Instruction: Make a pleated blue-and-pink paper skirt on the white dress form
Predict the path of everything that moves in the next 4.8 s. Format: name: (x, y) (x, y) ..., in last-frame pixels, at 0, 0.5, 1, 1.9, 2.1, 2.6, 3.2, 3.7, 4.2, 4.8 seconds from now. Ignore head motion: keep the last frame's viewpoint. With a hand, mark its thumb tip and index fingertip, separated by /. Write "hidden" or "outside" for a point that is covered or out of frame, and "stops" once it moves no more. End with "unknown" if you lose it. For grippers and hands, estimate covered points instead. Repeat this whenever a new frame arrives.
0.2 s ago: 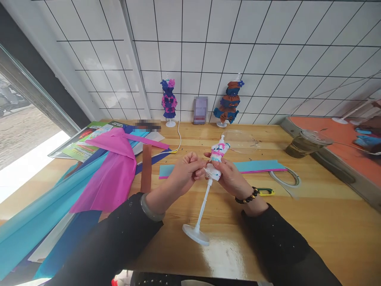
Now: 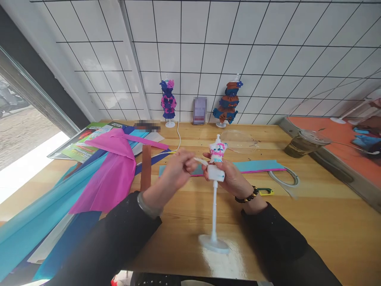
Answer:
white miniature dress form: (215, 173) (218, 168) (214, 170) (212, 171) (211, 173) (219, 169) (221, 174) (219, 172) (216, 168) (203, 158)
strip of white tape: (201, 161) (208, 156) hidden hidden hidden (198, 160) (197, 157) (196, 156) hidden hidden
left hand: (195, 152)/(180, 157) (208, 159)/(207, 169) (216, 178)/(209, 175) (211, 176)/(203, 175) (210, 174)/(203, 174) (197, 150)/(198, 157) (196, 153)/(195, 161) (195, 150)/(199, 150) (206, 164)/(207, 172) (205, 165)/(203, 176)
right hand: (215, 161)/(205, 155) (218, 156)/(208, 153) (219, 153)/(210, 157) (211, 156)/(210, 168) (210, 157)/(207, 168) (219, 152)/(207, 157) (220, 155)/(206, 162) (219, 154)/(205, 157) (223, 153)/(208, 160) (230, 158)/(221, 154)

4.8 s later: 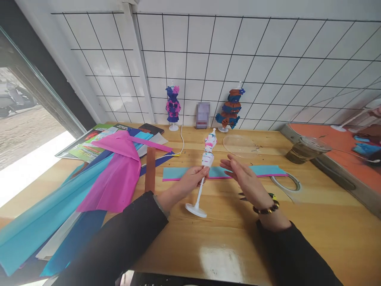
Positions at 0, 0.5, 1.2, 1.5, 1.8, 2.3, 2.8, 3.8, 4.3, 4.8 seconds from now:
yellow and black thread snips: (262, 197) (243, 201) (219, 180) stops
left hand: (209, 167)/(207, 179) (212, 170)/(205, 180) (212, 174)/(206, 181) stops
right hand: (233, 162)/(225, 157) (255, 209)/(246, 203) (218, 183)/(217, 177) (218, 183)/(216, 178) (217, 184)/(216, 179) stops

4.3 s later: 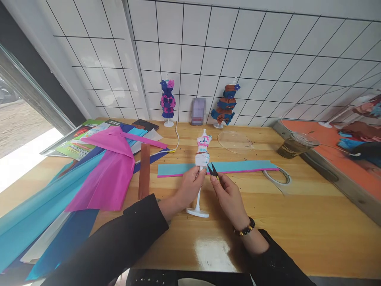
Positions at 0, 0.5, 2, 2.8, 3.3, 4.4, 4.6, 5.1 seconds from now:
yellow and black thread snips: (215, 175) (214, 175) (215, 174) (216, 175) (217, 175) (260, 190) stops
right hand: (213, 177)/(209, 174) (212, 177)/(208, 175) (212, 177)/(211, 176) (212, 178)/(210, 174) (213, 178)/(213, 176) (221, 176)/(217, 171) (211, 172)/(209, 168) (212, 172)/(210, 171)

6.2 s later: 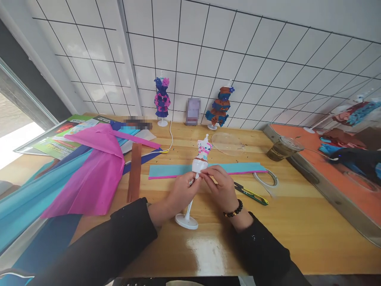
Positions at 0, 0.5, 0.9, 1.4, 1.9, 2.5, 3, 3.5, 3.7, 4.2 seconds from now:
left hand: (201, 178)/(199, 186) (202, 178)/(198, 187) (201, 178)/(197, 187) (200, 176)/(197, 185) (200, 176)/(195, 181) (197, 174)/(192, 176) (198, 174)/(195, 178) stops

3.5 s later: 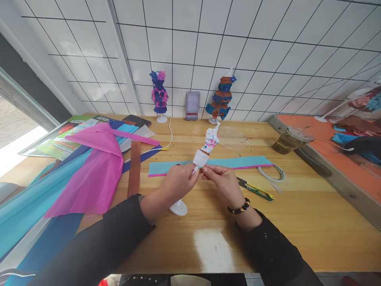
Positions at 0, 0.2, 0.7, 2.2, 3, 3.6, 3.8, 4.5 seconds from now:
left hand: (197, 171)/(194, 176) (196, 171)/(193, 176) (197, 171)/(193, 177) (204, 171)/(196, 179) (204, 174)/(196, 182) (201, 173)/(194, 180) stops
right hand: (203, 169)/(200, 168) (202, 169)/(200, 169) (202, 169)/(203, 169) (207, 169)/(203, 168) (211, 170)/(208, 170) (208, 173)/(206, 174) (211, 171)/(206, 169) (209, 172)/(207, 174)

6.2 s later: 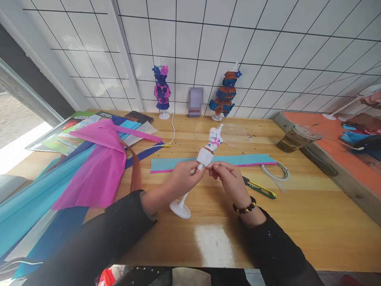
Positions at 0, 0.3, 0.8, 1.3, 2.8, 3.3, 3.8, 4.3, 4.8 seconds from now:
white miniature dress form: (205, 158) (206, 160) (201, 154) (205, 160) (187, 147) (189, 149) (193, 152) (195, 153) (197, 155)
left hand: (204, 169)/(199, 178) (202, 171)/(197, 178) (201, 164)/(193, 173) (201, 170)/(195, 177) (190, 155)/(199, 160) (192, 156)/(197, 167) (196, 161)/(197, 169) (198, 163)/(193, 174) (200, 167)/(197, 174)
right hand: (214, 166)/(208, 171) (210, 168)/(210, 175) (215, 163)/(211, 170) (210, 167)/(209, 173) (199, 170)/(198, 170) (260, 140)/(260, 141) (260, 143)/(261, 148) (259, 144)/(259, 147) (250, 138)/(252, 147)

